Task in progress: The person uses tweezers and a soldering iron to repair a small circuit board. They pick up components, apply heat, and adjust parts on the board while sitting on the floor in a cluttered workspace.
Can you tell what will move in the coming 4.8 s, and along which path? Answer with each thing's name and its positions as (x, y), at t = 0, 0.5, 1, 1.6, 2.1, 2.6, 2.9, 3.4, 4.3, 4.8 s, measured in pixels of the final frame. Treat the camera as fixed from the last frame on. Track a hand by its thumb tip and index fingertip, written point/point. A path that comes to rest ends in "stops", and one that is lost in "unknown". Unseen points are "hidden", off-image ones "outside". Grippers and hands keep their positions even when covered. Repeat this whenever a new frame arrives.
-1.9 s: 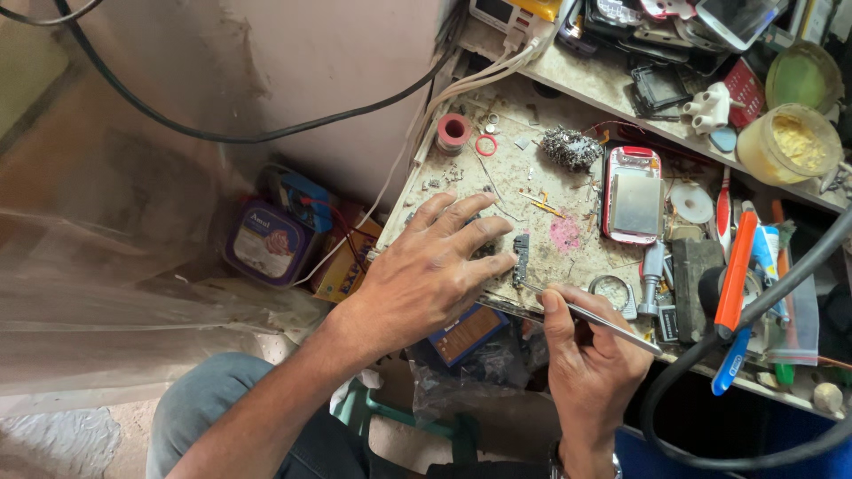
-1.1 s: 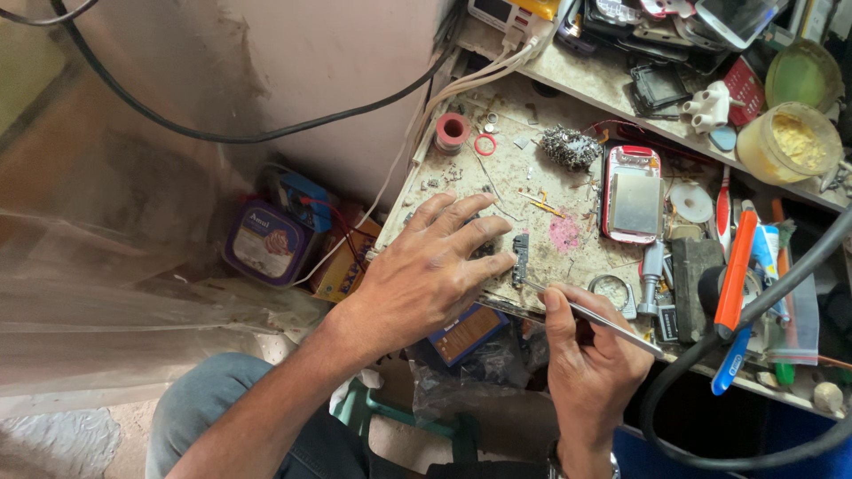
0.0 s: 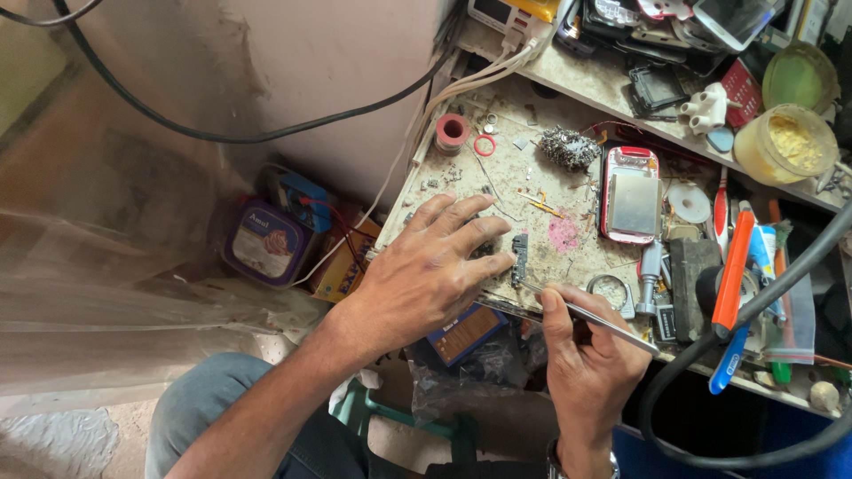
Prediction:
metal tweezers: (591, 317) (593, 323) (600, 332) (583, 323) (581, 319) (580, 318) (580, 319) (578, 318) (583, 322) (526, 411)
left hand: (483, 291)/(509, 260) (484, 298)/(511, 264) (480, 285)/(497, 259) (470, 249)/(479, 242) stops
right hand: (549, 294)/(556, 288) (551, 297)/(559, 291) (556, 306)/(563, 300) (544, 293)/(552, 289) (540, 289)/(551, 284) (539, 288)/(550, 281) (538, 287)/(549, 283) (538, 287)/(550, 283) (540, 291)/(550, 286) (504, 393)/(508, 385)

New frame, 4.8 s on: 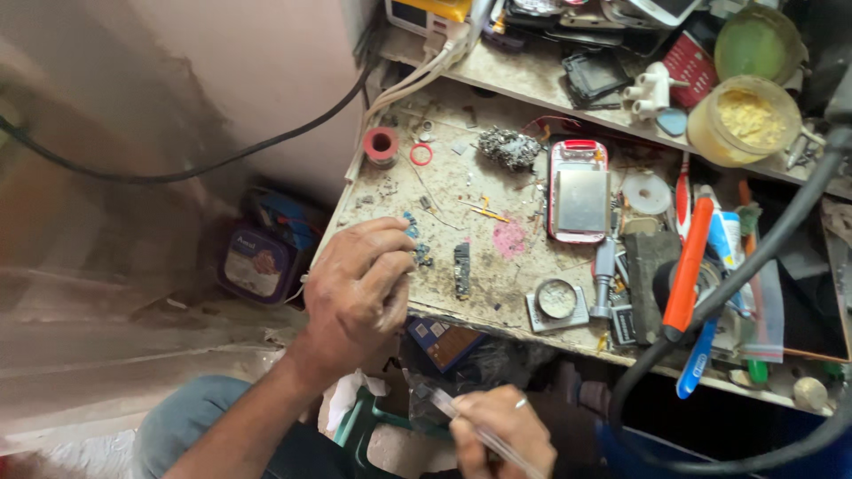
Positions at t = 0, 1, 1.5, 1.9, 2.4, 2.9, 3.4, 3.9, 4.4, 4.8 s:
metal tweezers: (490, 439) (490, 454) (489, 447) (472, 457) (445, 447) (441, 440) (437, 421) (438, 416) (434, 421) (434, 423)
left hand: (406, 265)/(409, 261) (407, 265)/(415, 267) (453, 378)/(460, 376) outside/(472, 466) (458, 444)/(452, 454) (449, 416)/(454, 435) (461, 409)/(459, 419) (466, 406)/(451, 416) (463, 412)/(457, 411) (455, 410)/(448, 414)
right hand: (465, 419)/(470, 410) (460, 435)/(462, 427) (460, 445)/(468, 443) (465, 464)/(474, 452) (477, 461)/(489, 449) (520, 461)/(529, 452) outside outside outside outside

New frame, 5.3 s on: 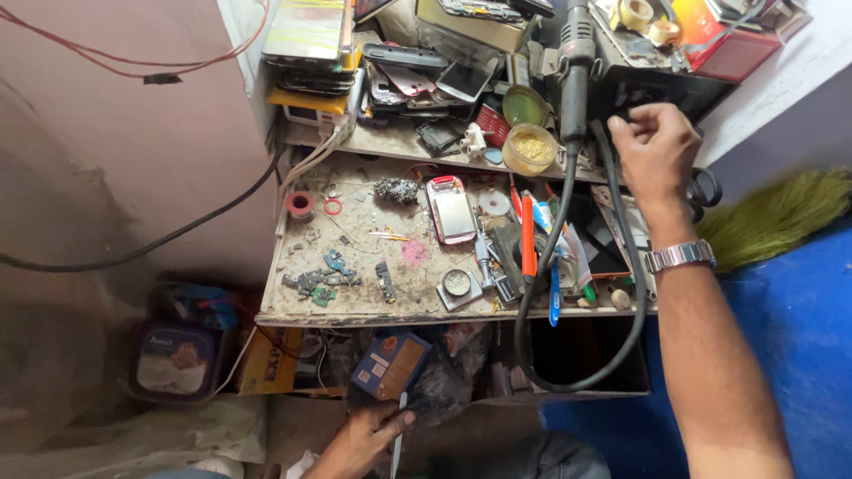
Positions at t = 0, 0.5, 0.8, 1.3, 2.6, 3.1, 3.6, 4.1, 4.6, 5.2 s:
metal tweezers: (399, 434) (396, 441) (415, 425) hidden hidden hidden hidden hidden hidden hidden
gray hot air soldering gun: (575, 80) (609, 36) (641, 156) (479, 373) (418, 186) stops
left hand: (412, 413)/(399, 427) (414, 421)/(415, 434) (437, 429)/(434, 428) (509, 416)/(512, 400) (417, 435)/(417, 431) (422, 431)/(420, 423) (425, 428)/(424, 417) stops
right hand: (611, 121)/(634, 118) (602, 70)/(628, 65) (644, 257)/(662, 238) outside (416, 159)/(434, 161) (417, 164)/(435, 168) (410, 160)/(431, 168) stops

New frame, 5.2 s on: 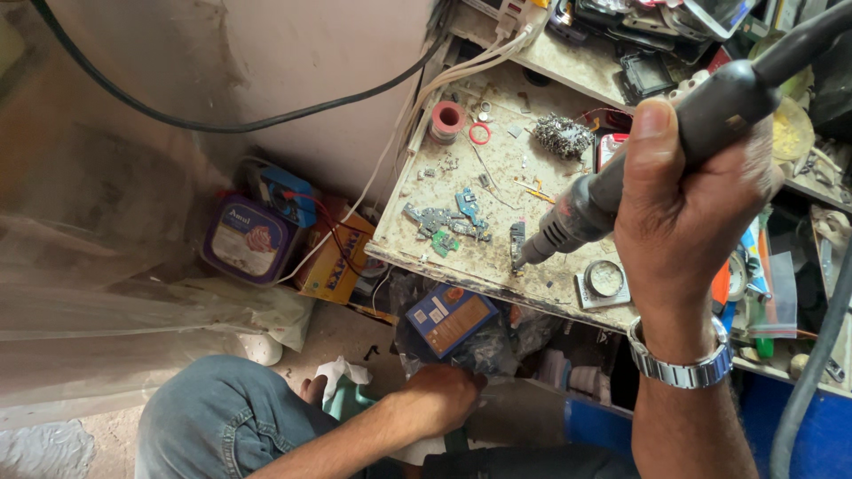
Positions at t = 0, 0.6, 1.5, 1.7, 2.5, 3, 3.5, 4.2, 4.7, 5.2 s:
gray hot air soldering gun: (648, 166) (647, 166) (651, 164) (654, 166) (653, 166) (654, 165) (657, 164) outside outside outside
left hand: (473, 403)/(475, 389) (469, 404)/(474, 393) (474, 406)/(474, 392) (475, 403)/(475, 388) (472, 404)/(475, 391) (473, 404)/(473, 390) (467, 402)/(472, 392) (483, 372)/(499, 357) (466, 198)/(474, 212) (456, 209)/(458, 201)
right hand: (653, 124)/(658, 136) (651, 122)/(660, 139) (655, 120)/(661, 135) (658, 120)/(663, 137) (654, 120)/(660, 135) (656, 119)/(656, 135) (660, 119)/(667, 134) outside outside outside

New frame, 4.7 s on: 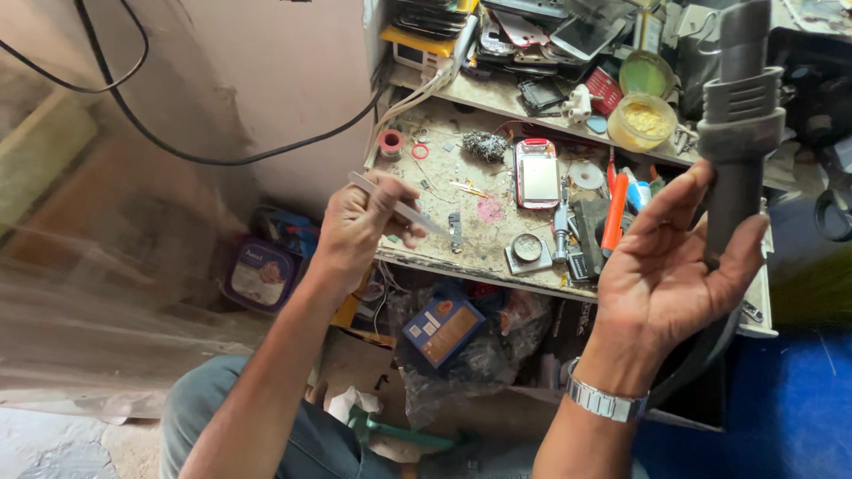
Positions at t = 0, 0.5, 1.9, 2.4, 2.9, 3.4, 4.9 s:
metal tweezers: (397, 205) (403, 209) (399, 216) (405, 219) stops
gray hot air soldering gun: (737, 160) (731, 52) (687, 90) stops
left hand: (396, 186)/(412, 202) (402, 204)/(406, 200) (404, 210)/(406, 211) (409, 213)/(403, 210) (411, 222)/(403, 219) (418, 227)/(410, 220) (419, 230)/(417, 223)
right hand: (768, 220)/(725, 171) (747, 95)/(724, 69) (796, 134)/(836, 106) (632, 359)/(632, 344) (438, 421)/(439, 410) (437, 429)/(435, 420) (436, 429)/(436, 422)

